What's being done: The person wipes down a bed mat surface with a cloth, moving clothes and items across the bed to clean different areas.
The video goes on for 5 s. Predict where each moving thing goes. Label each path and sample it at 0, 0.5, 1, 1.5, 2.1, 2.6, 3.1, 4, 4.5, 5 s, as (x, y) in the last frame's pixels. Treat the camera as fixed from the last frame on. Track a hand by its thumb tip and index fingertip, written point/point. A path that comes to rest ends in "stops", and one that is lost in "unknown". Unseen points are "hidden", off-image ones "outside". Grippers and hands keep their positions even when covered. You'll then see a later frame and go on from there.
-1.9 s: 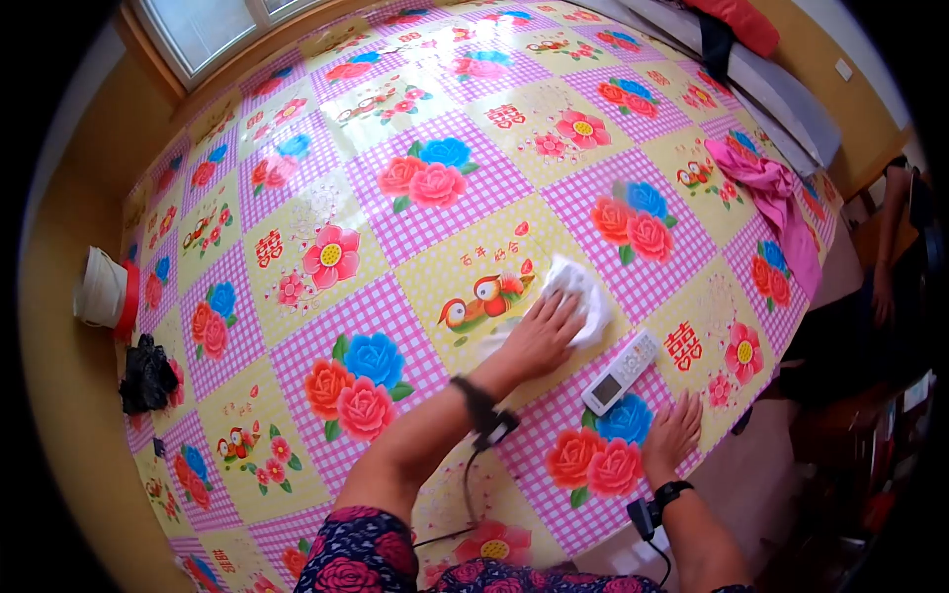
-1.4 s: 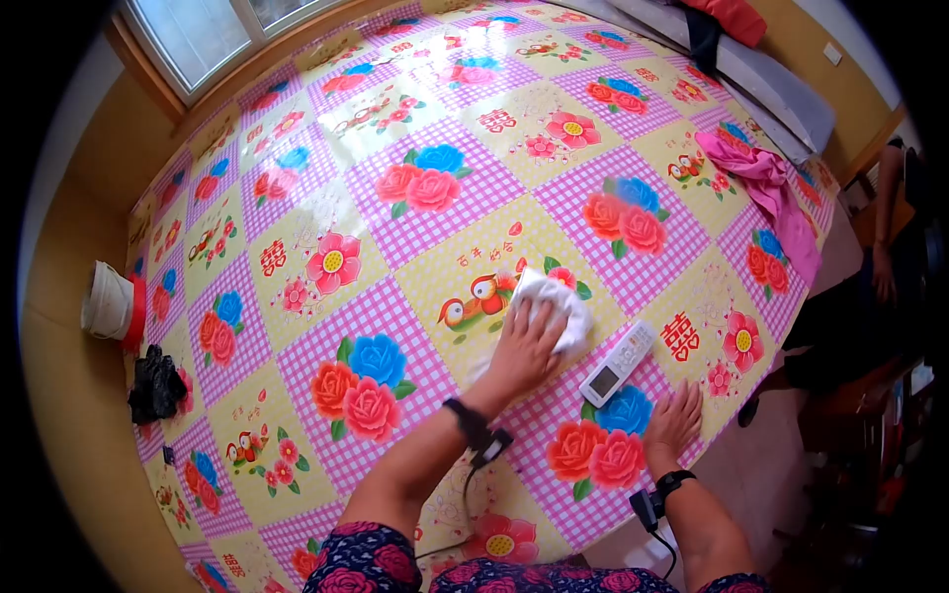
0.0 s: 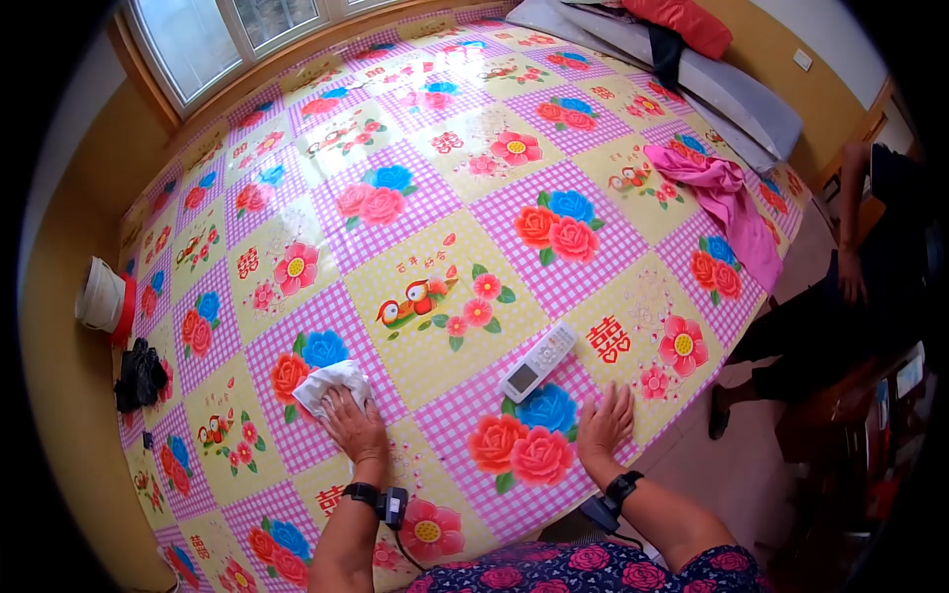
white cloth: (331, 388) (331, 388) (331, 387) (308, 363) (488, 163) (604, 266) (554, 177) (583, 217) (584, 215) (676, 230)
white remote control: (540, 362) (517, 350) (426, 310) stops
left hand: (368, 402)/(339, 386) (368, 406)/(341, 387) (365, 408)/(339, 389) (320, 359)/(312, 354) (519, 166)/(503, 159) (617, 297)/(617, 269) (575, 206)/(567, 184) (608, 237)/(592, 215) (606, 237)/(591, 216) (684, 252)/(678, 225)
right hand: (589, 404)/(615, 384) (518, 358)/(535, 332) (573, 271)/(575, 255) (650, 265)/(659, 247) (651, 265)/(658, 246) (651, 265)/(659, 245) (650, 265)/(658, 246) (653, 266)/(660, 245) (727, 222)/(728, 210) (736, 211)/(741, 202)

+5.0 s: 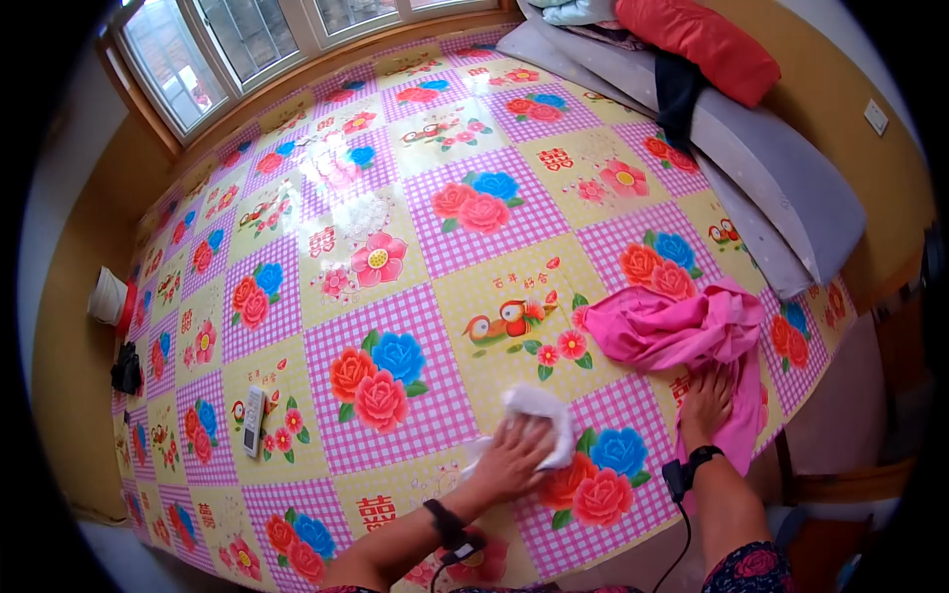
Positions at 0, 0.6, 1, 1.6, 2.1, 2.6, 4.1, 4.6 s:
white cloth: (535, 421) (476, 223) (621, 322) (548, 344) (544, 344) (565, 368) (721, 239) (516, 164)
pink garment: (692, 341) (692, 341) (709, 348) (699, 352) (640, 320) (456, 298) (411, 284) (411, 284)
left hand: (534, 454)/(539, 416) (508, 236)/(495, 222) (628, 364)/(631, 331) (566, 385)/(557, 354) (567, 386)/(558, 354) (568, 381)/(558, 365) (724, 265)/(725, 247) (544, 171)/(527, 160)
right hand: (699, 378)/(716, 365) (701, 381)/(717, 372) (701, 379)/(717, 371) (717, 365)/(728, 360) (663, 272)/(660, 257) (684, 278)/(683, 265) (746, 308)/(749, 289) (745, 308)/(749, 289)

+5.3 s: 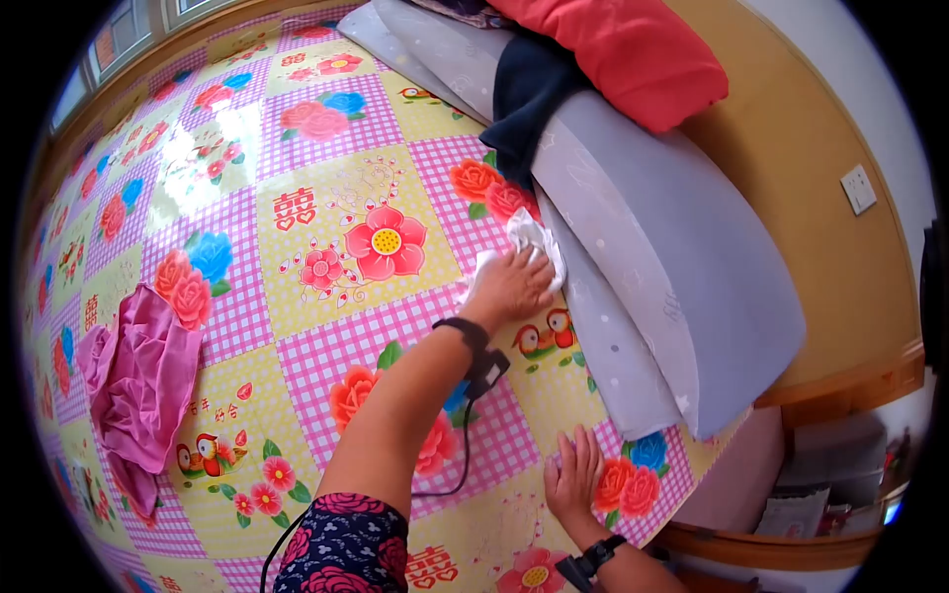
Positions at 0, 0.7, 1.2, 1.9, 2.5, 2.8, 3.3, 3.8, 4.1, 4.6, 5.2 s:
white cloth: (528, 249) (549, 430) (548, 435) (604, 477) (573, 543) (635, 479) (718, 413) (730, 368) (741, 390) (653, 502) (541, 587)
left hand: (551, 291)/(547, 265) (510, 453)/(501, 425) (424, 485)/(390, 459) (419, 482)/(391, 457) (417, 481)/(389, 457) (411, 481)/(388, 456) (518, 468)/(487, 456) unknown
right hand: (547, 462)/(563, 435) (568, 461)/(585, 439) (530, 454)/(562, 415) (601, 482)/(607, 457) (584, 543)/(569, 536) (631, 474)/(635, 453) (714, 399)/(709, 394) (728, 357)/(733, 346) (737, 399)/(742, 386) (631, 504)/(639, 476) (593, 455)/(597, 436)

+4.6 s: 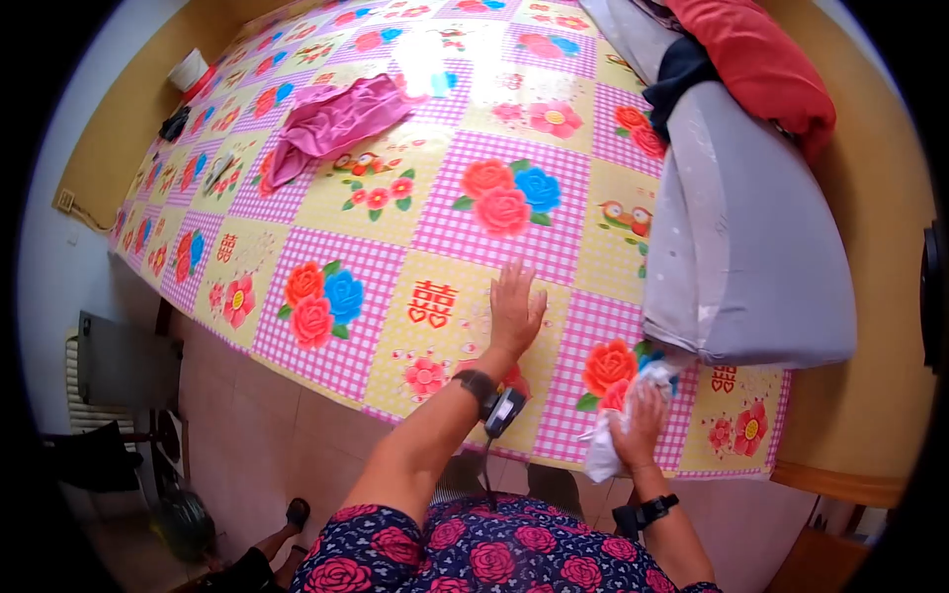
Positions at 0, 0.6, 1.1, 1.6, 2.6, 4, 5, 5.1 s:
white cloth: (630, 418) (487, 366) (374, 312) (288, 276) (273, 264) (198, 250) (224, 200) (244, 162)
left hand: (541, 298)/(530, 270) (475, 357)/(473, 318) (389, 335)/(390, 303) (310, 289)/(293, 271) (307, 281)/(288, 266) (211, 269)/(204, 255) (235, 220)/(236, 201) (257, 176)/(259, 158)
right hand: (611, 416)/(635, 387) (611, 329)/(623, 311) (610, 333)/(621, 312) (608, 334)/(622, 314) (616, 333)/(627, 312) (446, 269)/(459, 250) (445, 244)/(465, 235) (442, 245)/(462, 234)

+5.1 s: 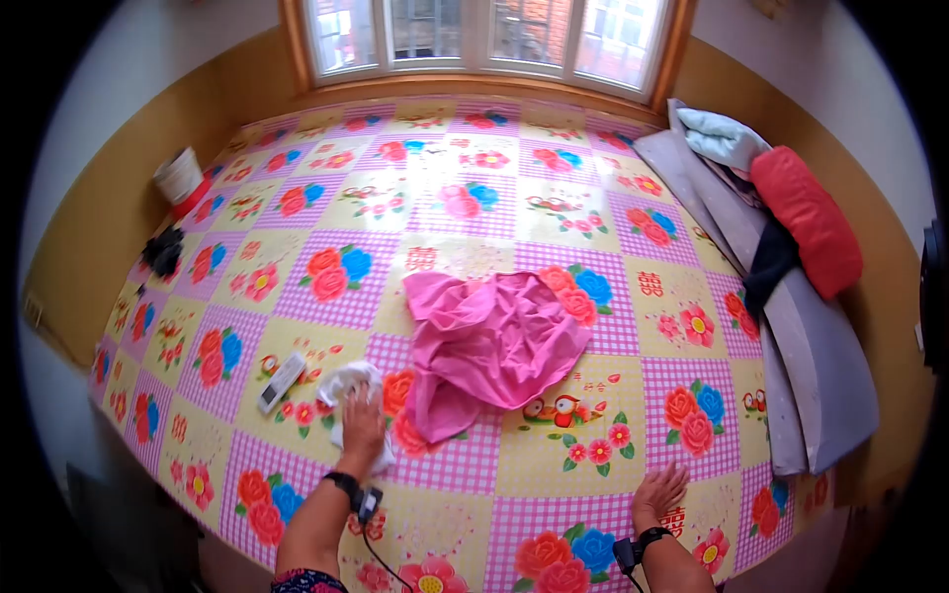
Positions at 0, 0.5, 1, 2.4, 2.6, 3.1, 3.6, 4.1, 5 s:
white cloth: (353, 394) (523, 338) (452, 257) (421, 264) (419, 272) (428, 384) (426, 423) (588, 395) (406, 452)
pink garment: (492, 341) (577, 394) (583, 408) stops
left hand: (380, 414)/(378, 389) (544, 374)/(558, 367) (480, 274)/(476, 258) (421, 290)/(418, 269) (418, 303)/(418, 282) (432, 439)/(440, 415) (433, 483)/(436, 461) (525, 431)/(535, 391) (387, 441)/(360, 414)

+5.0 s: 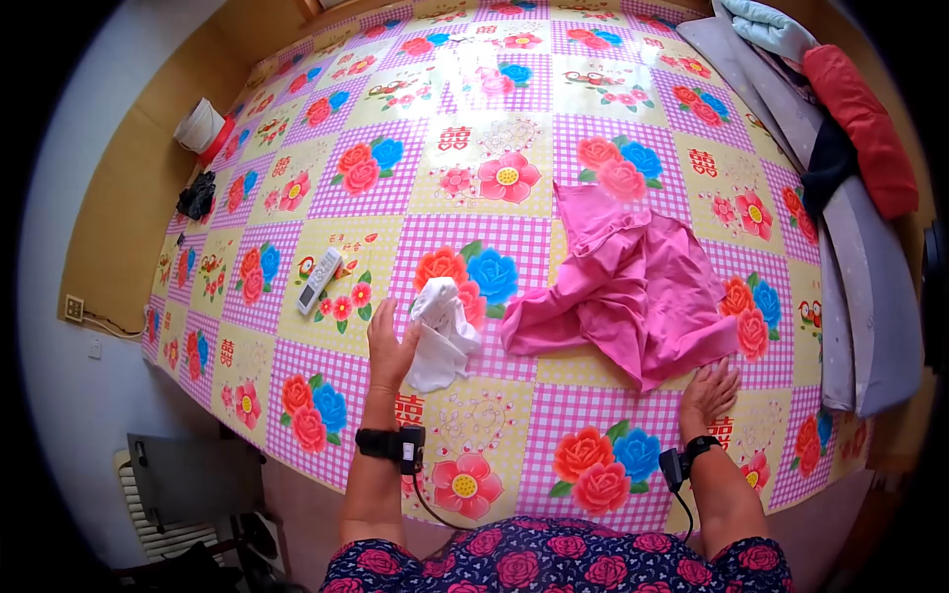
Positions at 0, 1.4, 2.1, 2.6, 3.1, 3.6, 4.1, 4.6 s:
white cloth: (440, 335) (350, 400) (349, 400) (349, 399) (343, 405) (341, 403) (220, 397) (349, 385)
left hand: (419, 324)/(391, 297) (354, 427)/(344, 406) (358, 426)/(345, 406) (359, 427)/(345, 406) (357, 427)/(345, 410) (358, 424)/(344, 406) (230, 400)/(225, 395) (352, 390)/(350, 372)
right hand: (706, 370)/(728, 358) (709, 368)/(729, 357) (710, 364)/(731, 355) (711, 366)/(730, 357) (711, 367)/(730, 357) (578, 389)/(594, 376) (530, 401)/(543, 380) (530, 403)/(541, 380)

